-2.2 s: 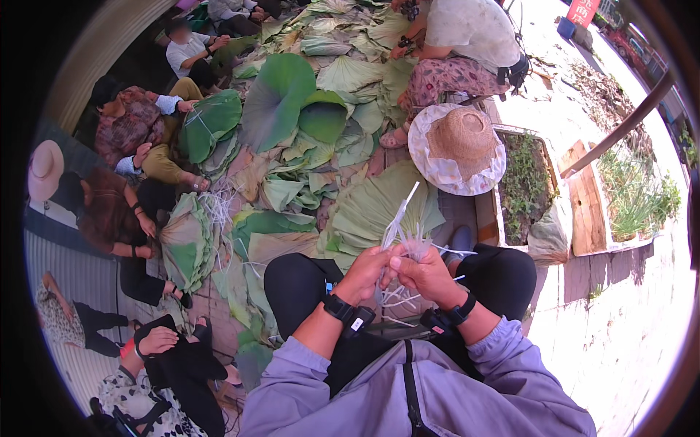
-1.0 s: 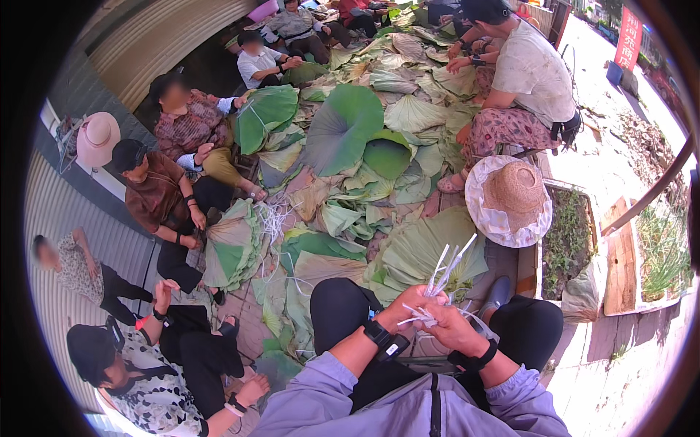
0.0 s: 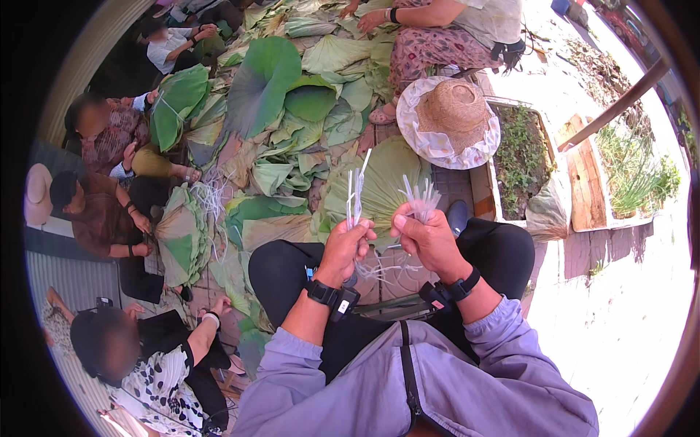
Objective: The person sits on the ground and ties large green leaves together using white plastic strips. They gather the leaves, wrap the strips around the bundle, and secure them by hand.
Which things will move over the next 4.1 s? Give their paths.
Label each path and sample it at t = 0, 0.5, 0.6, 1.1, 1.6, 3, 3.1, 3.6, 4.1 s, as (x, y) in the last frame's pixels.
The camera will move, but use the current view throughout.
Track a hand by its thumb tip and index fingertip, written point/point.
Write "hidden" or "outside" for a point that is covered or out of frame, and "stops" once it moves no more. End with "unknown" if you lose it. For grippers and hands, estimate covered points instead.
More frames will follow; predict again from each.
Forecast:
bundle of white plastic strips: (416, 216) (403, 223) (389, 235) (363, 265) (448, 203) (367, 231) (365, 229) (353, 230) (362, 241)
left hand: (366, 221)/(371, 227) (380, 229)/(385, 233) (380, 227)/(384, 226) (346, 210)/(351, 210) (340, 212)/(347, 211) (340, 210)/(349, 210) (340, 210)/(348, 209) (339, 213)/(346, 211) (316, 207)/(323, 205)
right hand: (400, 217)/(396, 218) (388, 231)/(385, 234) (375, 250)/(371, 252) (371, 284)/(367, 280) (448, 181)/(439, 183) (368, 234)/(366, 240) (364, 238)/(365, 246) (362, 252)/(364, 256) (368, 256)/(373, 261)

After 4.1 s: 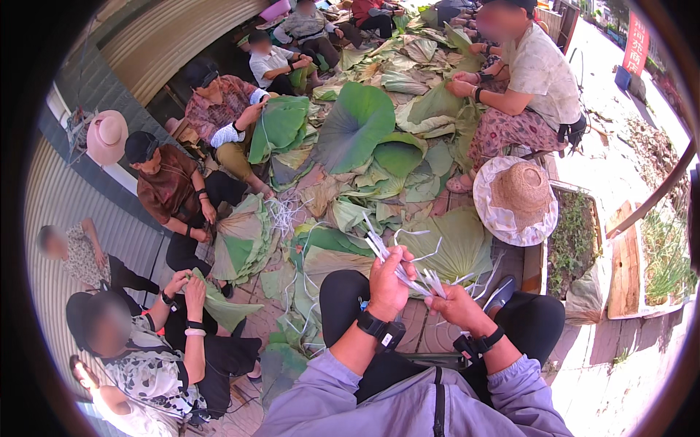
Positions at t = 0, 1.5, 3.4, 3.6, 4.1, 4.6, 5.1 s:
bundle of white plastic strips: (427, 287) (447, 278) (484, 264) (501, 262) (528, 262) (525, 265) (528, 270)
left hand: (397, 249)/(402, 249) (275, 311)/(277, 311) (430, 272)/(433, 276) (405, 263)/(409, 268) (377, 251)/(383, 255) (335, 240)/(344, 241) (334, 235)/(340, 235)
right hand: (427, 302)/(430, 307) (442, 291)/(444, 295) (469, 267)/(469, 269) (499, 255)/(496, 259) (546, 243)/(540, 244) (558, 245)/(552, 245) (550, 241)/(544, 237)

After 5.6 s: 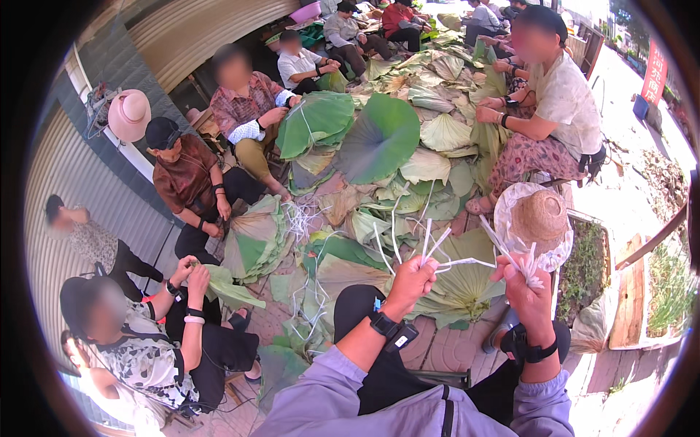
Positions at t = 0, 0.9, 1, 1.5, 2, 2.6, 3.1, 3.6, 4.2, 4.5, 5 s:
bundle of white plastic strips: (521, 269) (465, 278) (467, 277) (457, 288) (469, 277) (453, 289) (464, 285) (477, 272) (488, 271) (487, 274) (475, 269)
left hand: (435, 265)/(436, 267) (435, 268)/(437, 274) (438, 268)/(439, 274) (445, 275)/(447, 280) (436, 270)/(436, 274) (441, 275)/(443, 280) (432, 267)/(436, 272) (430, 266)/(434, 270) (447, 280)/(449, 284) stops
right hand: (509, 269)/(500, 263) (456, 295)/(445, 278) (467, 293)/(457, 278) (460, 304)/(455, 293) (471, 290)/(468, 288) (457, 299)/(451, 287) (454, 293)/(448, 301) (470, 276)/(464, 281) (487, 261)/(478, 258) (491, 259)/(484, 260) (469, 269)/(466, 271)

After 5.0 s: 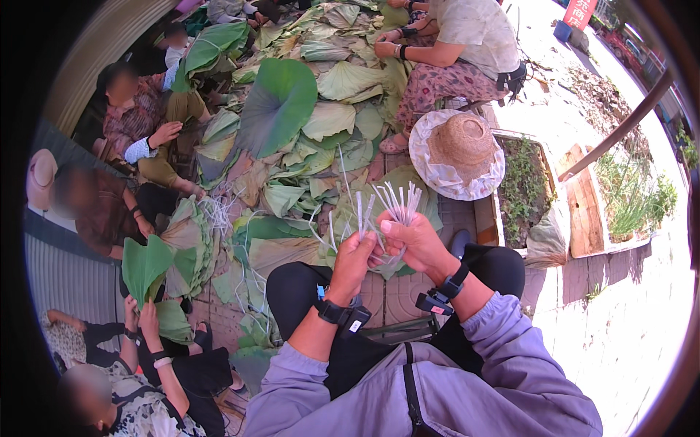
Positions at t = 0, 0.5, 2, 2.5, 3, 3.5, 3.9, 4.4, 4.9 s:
bundle of white plastic strips: (396, 216) (384, 222) (380, 241) (379, 250) (376, 248) (371, 240) (386, 246) (360, 268) (316, 268)
left hand: (371, 234)/(378, 242) (370, 233)/(372, 237) (374, 237)/(384, 228) (396, 252)/(399, 235) (382, 235)/(393, 238) (373, 229)/(383, 224) (395, 233)/(409, 228) (305, 218)/(331, 238) (161, 229)/(179, 241)
right hand: (387, 219)/(385, 221) (380, 227)/(373, 228) (375, 253)/(376, 256) (377, 253)/(369, 254) (375, 265)/(369, 252) (381, 245)/(371, 253) (395, 251)/(389, 259) (396, 289)/(391, 291) (404, 279)/(400, 284)

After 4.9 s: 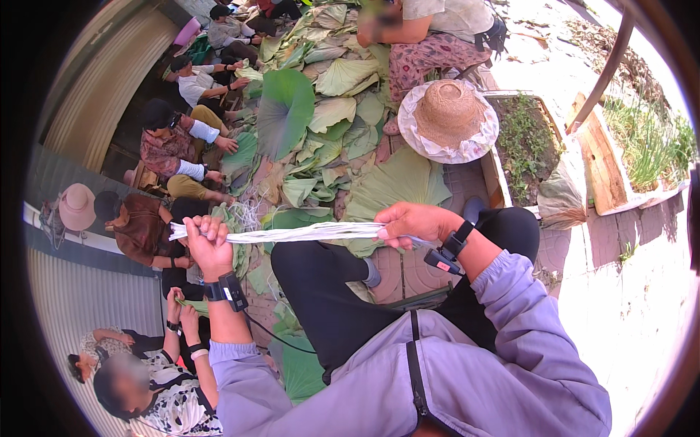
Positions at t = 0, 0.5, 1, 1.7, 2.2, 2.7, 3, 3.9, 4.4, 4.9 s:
bundle of white plastic strips: (301, 232) (286, 240) (254, 230) (220, 235) (210, 248) (213, 246) (226, 241) (310, 223) (296, 230) (296, 229)
left hand: (184, 218)/(197, 224) (165, 234)/(176, 240) (156, 241)/(167, 246) (148, 251)/(158, 254) (148, 264)/(157, 264) (150, 255)/(160, 256) (156, 233)/(171, 236) (216, 187)/(232, 194) (196, 212)/(209, 216) (193, 218)/(205, 221)
right hand: (381, 236)/(379, 242) (392, 232)/(390, 239) (404, 213)/(406, 220) (432, 185)/(434, 189) (457, 158)/(456, 163) (465, 156)/(469, 152) (414, 183)/(422, 164) (370, 247)/(370, 249) (381, 241)/(380, 245) (384, 237)/(385, 238)

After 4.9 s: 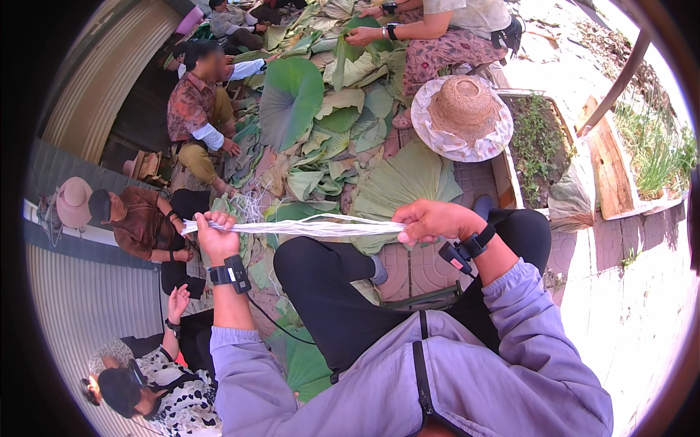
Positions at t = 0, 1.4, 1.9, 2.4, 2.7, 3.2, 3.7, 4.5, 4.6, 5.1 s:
bundle of white plastic strips: (306, 227) (391, 154) (422, 163) (406, 164) (406, 166) (404, 173) (397, 193) (380, 230) (378, 231) (350, 237)
small bunch of white plastic strips: hidden (229, 245) (231, 263) (260, 289) (266, 300) (268, 302) (255, 279) (255, 279) (255, 279) hidden
left hand: (195, 213)/(207, 216) (189, 233)/(197, 237) (201, 260)/(213, 262) (260, 291)/(268, 292) (278, 304)/(284, 304) (287, 324)/(290, 323) (305, 323)/(319, 324) (368, 231)/(391, 234) (367, 231)/(390, 232) (344, 227)/(355, 227)
right hand: (402, 238)/(401, 239) (435, 174)/(438, 184) (436, 174)/(437, 183) (429, 181)/(429, 188) (430, 183)/(430, 190) (428, 189)/(427, 195) (417, 207)/(417, 213) (404, 246)/(408, 248) (403, 250)/(407, 250) (396, 267)/(404, 262)

